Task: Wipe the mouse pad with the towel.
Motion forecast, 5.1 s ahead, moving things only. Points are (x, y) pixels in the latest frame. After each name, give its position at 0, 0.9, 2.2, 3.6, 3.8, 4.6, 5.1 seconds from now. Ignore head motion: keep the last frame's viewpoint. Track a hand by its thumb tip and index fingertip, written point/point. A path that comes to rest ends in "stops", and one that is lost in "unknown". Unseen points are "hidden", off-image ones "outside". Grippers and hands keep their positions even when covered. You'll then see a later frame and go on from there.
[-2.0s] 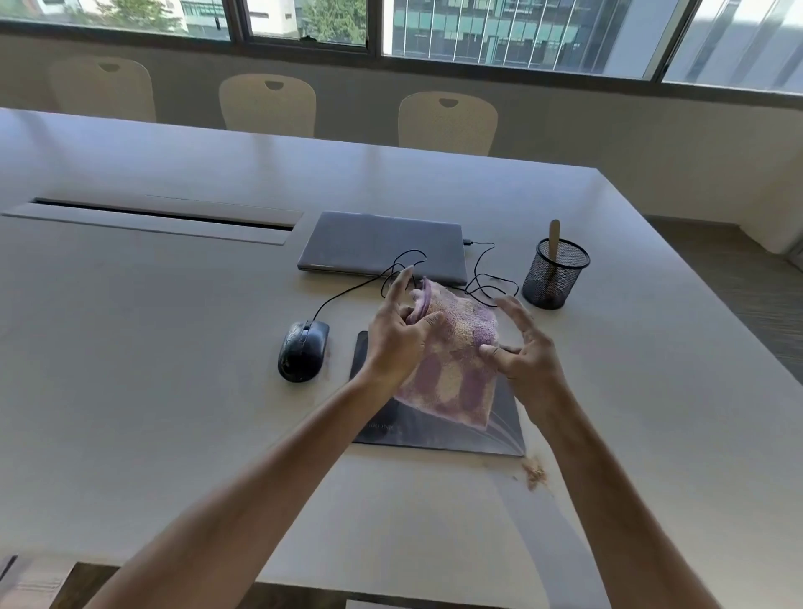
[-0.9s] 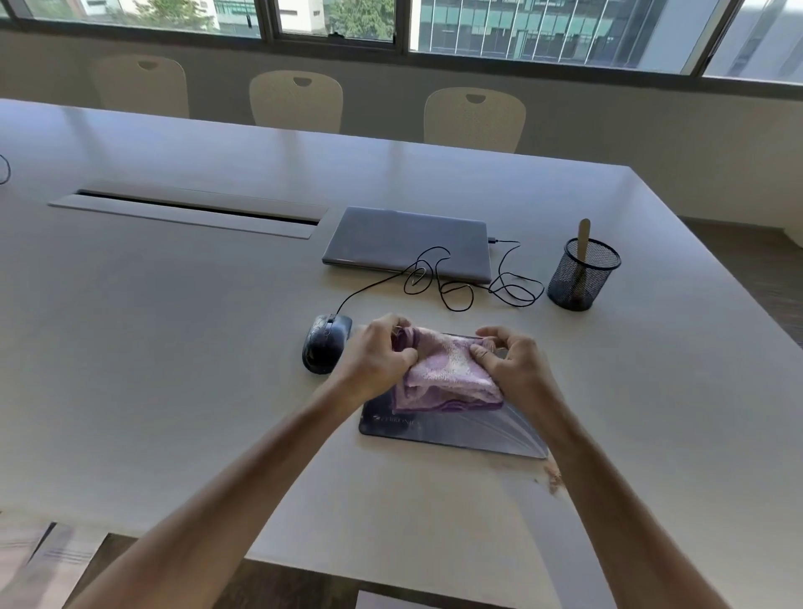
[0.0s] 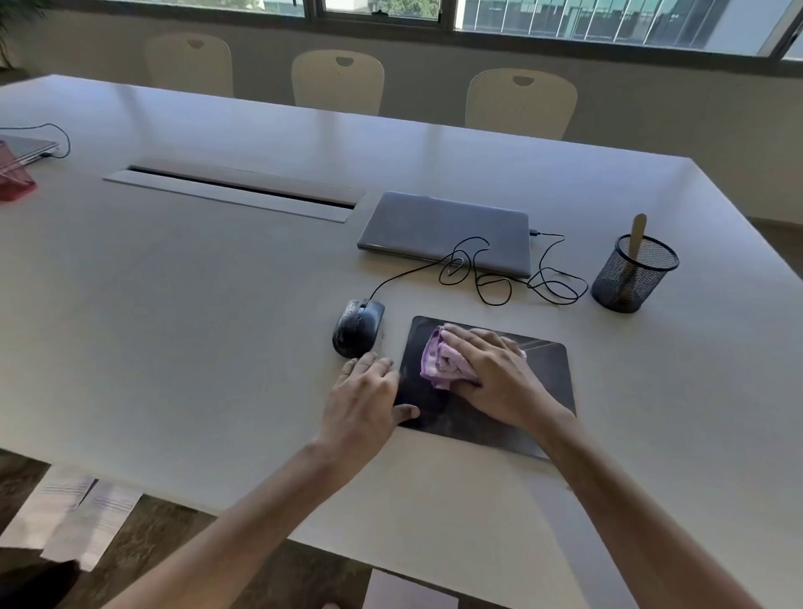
purple and cream patterned towel: (452, 359) (437, 372) (439, 333) (511, 373) (507, 370) (498, 392) (498, 382)
left hand: (422, 401)/(400, 356) (422, 397)/(410, 356) (419, 400)/(406, 376) (462, 360)/(467, 332) stops
right hand: (442, 383)/(443, 326) (420, 398)/(402, 380) (422, 344)/(428, 321) (479, 376)/(489, 334) (466, 375)/(495, 335) (462, 415)/(473, 378) (454, 397)/(479, 361)

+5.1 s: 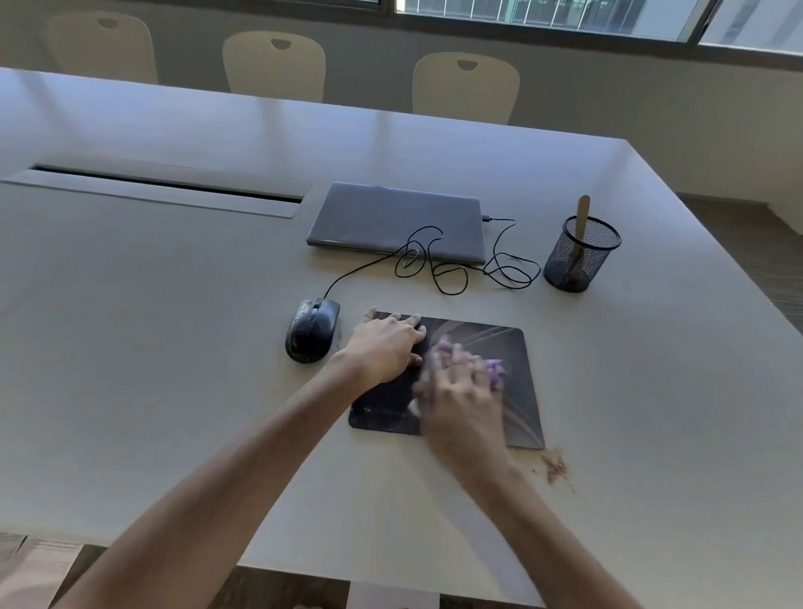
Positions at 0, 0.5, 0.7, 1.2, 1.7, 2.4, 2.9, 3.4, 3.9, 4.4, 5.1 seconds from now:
purple and cream patterned towel: (459, 373) (490, 335) (460, 340) (453, 355) (437, 328) (399, 328) (470, 332) (388, 324) (515, 342) (434, 351) (491, 355)
left hand: (417, 351)/(425, 324) (419, 354)/(424, 324) (416, 351)/(430, 326) (410, 381)/(404, 339) (410, 402)/(401, 355) (409, 404)/(401, 362) (407, 402)/(398, 357) (408, 404)/(399, 369) (410, 402)/(399, 356) (409, 403)/(404, 359) (413, 365)/(410, 345)
right hand: (416, 394)/(439, 354) (455, 338)/(473, 309) (417, 353)/(432, 317) (414, 387)/(435, 322) (402, 342)/(410, 309) (374, 355)/(378, 312) (437, 340)/(451, 312) (364, 342)/(361, 324) (487, 352)/(492, 324) (398, 374)/(397, 348) (485, 339)/(472, 332)

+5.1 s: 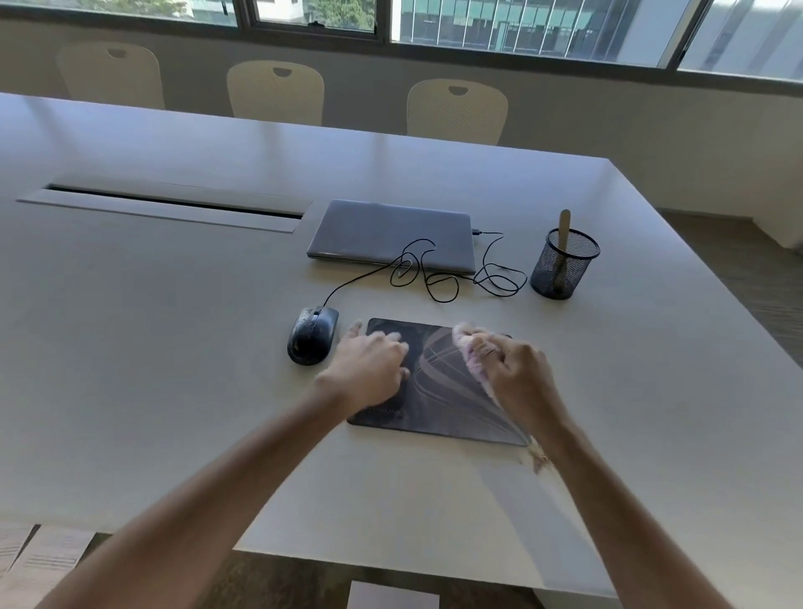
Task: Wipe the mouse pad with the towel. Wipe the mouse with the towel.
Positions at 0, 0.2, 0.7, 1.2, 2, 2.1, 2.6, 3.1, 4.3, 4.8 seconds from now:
purple and cream patterned towel: (478, 354) (430, 379) (422, 394) (529, 364) (437, 348) (433, 345) (410, 354) (365, 332) (354, 334) (341, 335)
left hand: (407, 366)/(405, 348) (391, 350)/(408, 340) (388, 351)/(404, 340) (386, 356)/(406, 336) (423, 330)/(426, 321) (413, 324)/(417, 317) (368, 297)/(397, 324) (350, 289)/(365, 305) (304, 369)/(308, 294) (303, 366)/(298, 291)
right hand: (472, 339)/(461, 334) (394, 390)/(390, 380) (401, 448)/(398, 388) (524, 374)/(513, 369) (477, 331)/(490, 306) (448, 368)/(451, 322) (448, 324)/(434, 306) (342, 324)/(367, 266) (317, 295)/(317, 302) (304, 318)/(284, 311)

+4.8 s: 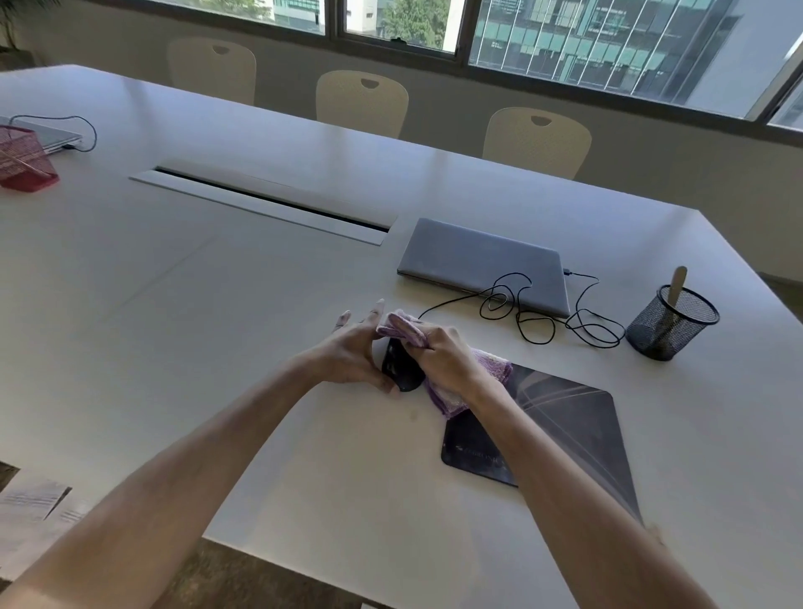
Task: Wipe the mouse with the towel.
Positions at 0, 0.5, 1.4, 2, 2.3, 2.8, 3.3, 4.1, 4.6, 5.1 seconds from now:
purple and cream patterned towel: (442, 365) (438, 367) (441, 369) (439, 387) (473, 350) (457, 383) (433, 381) (485, 357) (458, 356) (415, 375)
left hand: (399, 392)/(393, 310) (403, 394)/(380, 300) (398, 395)/(395, 319) (403, 395)/(388, 310) (404, 381)/(398, 308) (400, 339)/(409, 339) (397, 339)/(405, 327) (405, 330)/(422, 310) (432, 311)/(436, 319) (385, 349)/(422, 310)
right hand: (405, 341)/(388, 331) (406, 356)/(386, 333) (400, 342)/(385, 323) (413, 369)/(404, 377) (473, 321)/(470, 328) (403, 366)/(389, 338) (387, 392)/(370, 391) (482, 329)/(477, 336) (476, 314)/(473, 308) (394, 355)/(408, 319)

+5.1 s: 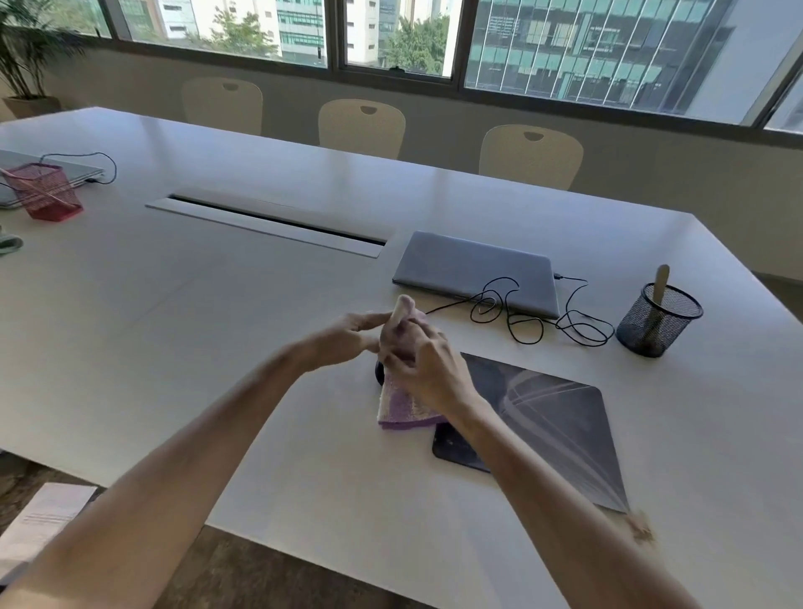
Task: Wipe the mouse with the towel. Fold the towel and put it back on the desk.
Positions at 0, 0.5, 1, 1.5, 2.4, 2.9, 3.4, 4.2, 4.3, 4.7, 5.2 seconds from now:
purple and cream patterned towel: (406, 374) (411, 369) (399, 380) (412, 355) (403, 376) (411, 358) (403, 396) (549, 368) (568, 374) (595, 404) (699, 438)
left hand: (377, 350)/(410, 313) (390, 394)/(397, 318) (390, 377)/(390, 340) (389, 393)/(390, 321) (390, 382)/(388, 358) (390, 393)/(396, 332) (396, 386)/(396, 337) (502, 347)/(503, 352) (531, 367)/(529, 371) (582, 359)/(575, 322) (669, 425)/(681, 392)
right hand: (386, 356)/(399, 323) (403, 340)/(400, 323) (396, 376)/(382, 369) (401, 331)/(393, 329) (397, 371)/(376, 364) (407, 344)/(389, 337) (398, 379)/(393, 394) (602, 332)/(579, 333) (604, 341)/(571, 331) (648, 397)/(675, 365) (753, 445)/(746, 416)

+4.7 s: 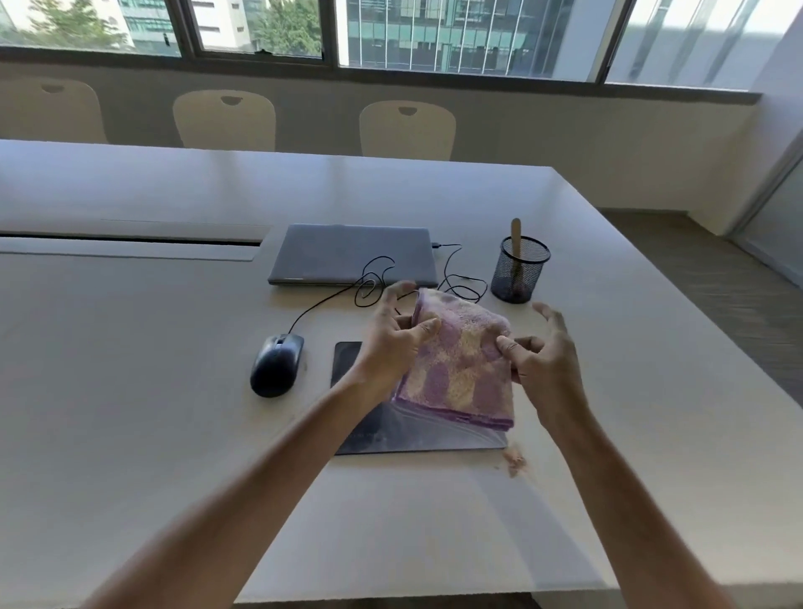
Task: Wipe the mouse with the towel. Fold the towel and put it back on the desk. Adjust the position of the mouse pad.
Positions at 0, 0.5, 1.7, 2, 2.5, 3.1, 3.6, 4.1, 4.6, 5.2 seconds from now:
purple and cream patterned towel: (458, 360) (540, 368) (575, 379) stops
dark mouse pad with swirl pattern: (414, 402) (414, 402) (414, 402) (416, 396) (414, 394) (419, 334) (413, 320) stops
left hand: (437, 322)/(426, 289) (519, 362)/(525, 331) (404, 341)/(392, 336) (356, 360)/(350, 356) (339, 360)/(333, 330) (343, 310)/(346, 288) (345, 295)/(345, 274) (319, 316)/(311, 290) (284, 387)/(279, 330) (274, 399)/(283, 322)
right hand: (500, 342)/(518, 308) (585, 362)/(574, 339) (480, 346)/(490, 340) (465, 371)/(480, 368) (479, 371)/(482, 370) (477, 312)/(478, 304) (464, 302)/(466, 294) (461, 300)/(466, 289) (325, 370)/(348, 331) (318, 379)/(347, 338)

